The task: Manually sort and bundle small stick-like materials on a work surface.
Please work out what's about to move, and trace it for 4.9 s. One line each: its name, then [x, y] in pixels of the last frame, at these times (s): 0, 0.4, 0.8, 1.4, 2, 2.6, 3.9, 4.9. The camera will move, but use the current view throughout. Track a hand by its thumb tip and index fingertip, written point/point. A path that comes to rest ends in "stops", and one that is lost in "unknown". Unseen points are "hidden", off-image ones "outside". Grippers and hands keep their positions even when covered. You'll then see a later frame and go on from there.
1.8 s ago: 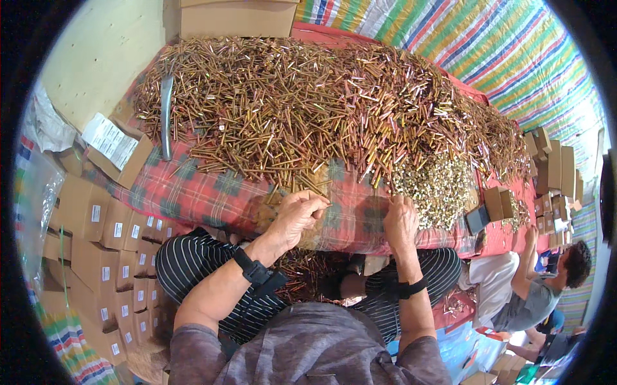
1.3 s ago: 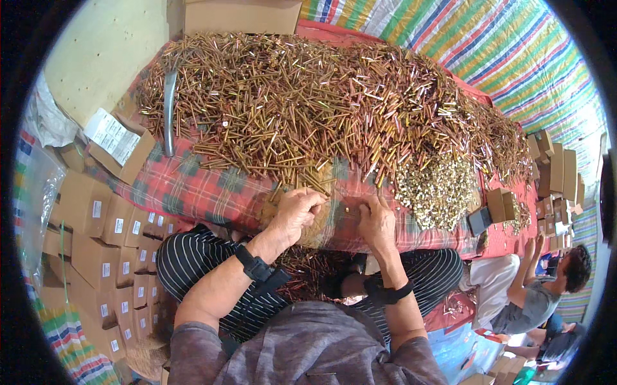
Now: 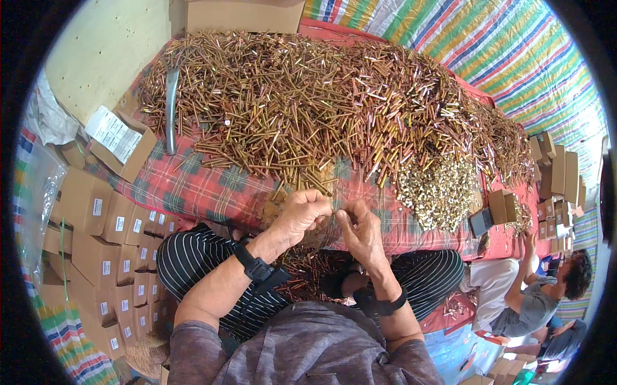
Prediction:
brass anchor bolt: hidden hidden hidden hidden hidden [309, 183] [328, 201] [331, 209]
left hand: [330, 207]/[328, 209] [329, 207]/[322, 208] [331, 208]/[326, 210] [332, 235]/[332, 235] [320, 206]/[315, 190] [312, 205]/[311, 199] [327, 197]/[330, 199] [329, 203]/[328, 205]
right hand: [340, 212]/[343, 213] [341, 211]/[343, 212] [341, 209]/[341, 216] [338, 208]/[343, 217] [353, 199]/[356, 195] [369, 178]/[378, 174] [396, 193]/[400, 193] [339, 211]/[341, 206]

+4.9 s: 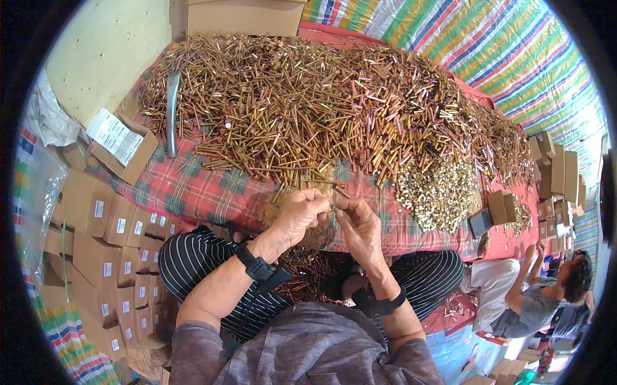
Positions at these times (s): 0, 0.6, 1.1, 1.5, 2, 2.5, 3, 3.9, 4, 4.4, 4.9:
left hand: [328, 204]/[327, 207] [329, 209]/[328, 210] [330, 207]/[329, 209] [327, 209]/[325, 208] [327, 212]/[325, 211] [330, 213]/[325, 214] [329, 215]/[327, 215] [334, 216]/[332, 217] [334, 216]/[332, 216] [335, 224]/[336, 224] [325, 185]/[327, 177]
right hand: [338, 212]/[340, 208] [340, 217]/[342, 208] [342, 210]/[341, 205] [340, 216]/[342, 214] [341, 224]/[342, 217] [339, 223]/[340, 216] [341, 224]/[344, 216] [339, 225]/[345, 213] [338, 225]/[344, 211] [343, 220]/[349, 202] [355, 204]/[359, 200]

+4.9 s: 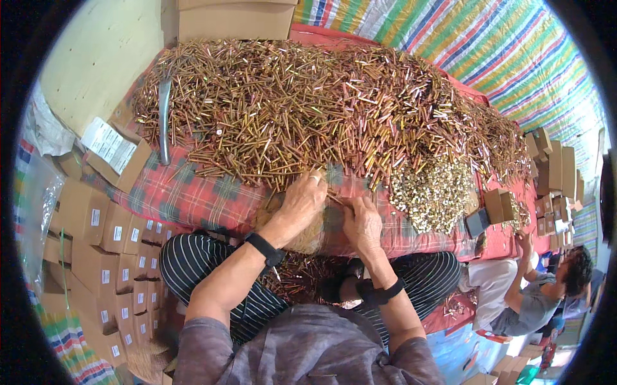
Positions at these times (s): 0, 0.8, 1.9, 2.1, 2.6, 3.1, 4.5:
brass anchor bolt: [317, 177] [327, 196] [331, 215] [335, 213] [331, 205] [331, 212] [335, 221]
copper-coloured metal sleeve: hidden [348, 198] [334, 215] hidden hidden hidden hidden
left hand: [318, 189]/[320, 182] [324, 200]/[326, 200] [331, 218]/[338, 213] [331, 214]/[339, 212] [329, 206]/[331, 206] [324, 207]/[324, 212] [329, 216]/[330, 219]
right hand: [349, 208]/[353, 203] [362, 207]/[364, 201] [342, 225]/[338, 215] [369, 207]/[371, 202] [391, 201]/[395, 199] [340, 215]/[339, 207] [337, 216]/[339, 224]

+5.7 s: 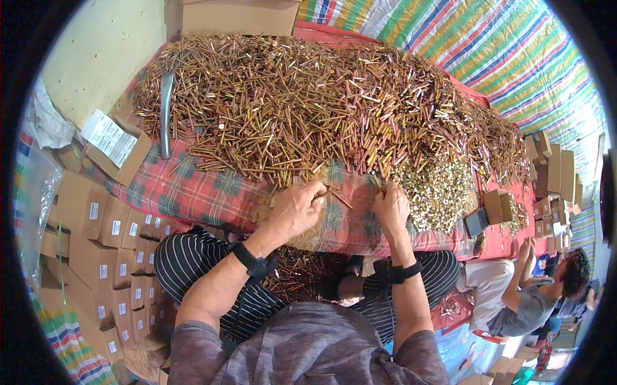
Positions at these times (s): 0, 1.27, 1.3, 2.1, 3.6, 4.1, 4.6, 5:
brass anchor bolt: [322, 194] [339, 222] [340, 223] [334, 206] hidden hidden hidden hidden
brass anchor bolt: hidden hidden hidden hidden [321, 172] [326, 195] [335, 199] [334, 199]
copper-coloured metal sleeve: hidden hidden hidden hidden hidden [354, 186] [354, 197] [339, 199]
left hand: [319, 200]/[319, 196] [334, 223]/[341, 220] [336, 222]/[341, 219] [328, 204]/[329, 205] [324, 192]/[329, 181] [322, 192]/[321, 190] [327, 200]/[330, 196] [332, 201]/[336, 200]
right hand: [384, 194]/[387, 192] [348, 225]/[348, 222] [357, 221]/[358, 221] [342, 209]/[341, 204] [382, 176]/[387, 175] [356, 200]/[360, 183] [354, 195]/[363, 187] [345, 202]/[346, 197]

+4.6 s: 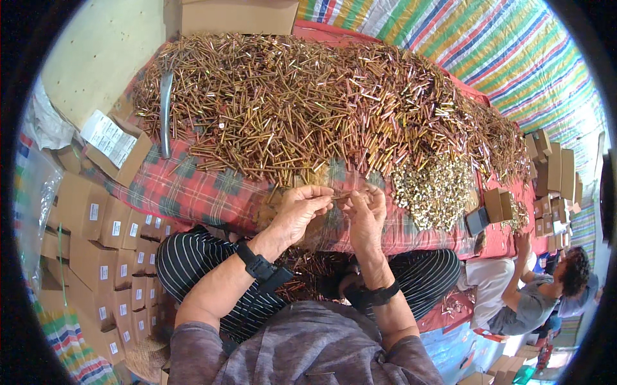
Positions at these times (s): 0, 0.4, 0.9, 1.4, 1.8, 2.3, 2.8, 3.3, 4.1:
brass anchor bolt: [335, 197] [335, 198] [330, 198] [335, 202] [337, 206] [337, 211] hidden hidden hidden
brass anchor bolt: [340, 198] [340, 198] [340, 198] [340, 198] [340, 198] [340, 198] [334, 190] [333, 187] [327, 206]
copper-coloured metal sleeve: [355, 195] [340, 198] hidden hidden hidden hidden hidden hidden hidden
copper-coloured metal sleeve: hidden hidden hidden hidden hidden hidden [374, 168] [352, 190] [333, 208]
left hand: [328, 199]/[331, 195] [333, 200]/[337, 198] [329, 199]/[331, 199] [330, 203]/[330, 203] [331, 208]/[332, 207] [336, 216]/[336, 215] [333, 209]/[339, 203] [327, 193]/[331, 190] [329, 210]/[334, 206]
right hand: [355, 193]/[364, 185] [346, 200]/[347, 196] [378, 195]/[383, 196] [340, 207]/[340, 200] [341, 207]/[344, 210] [343, 206]/[347, 216] [368, 171]/[378, 168] [360, 199]/[359, 190] [341, 218]/[339, 206]

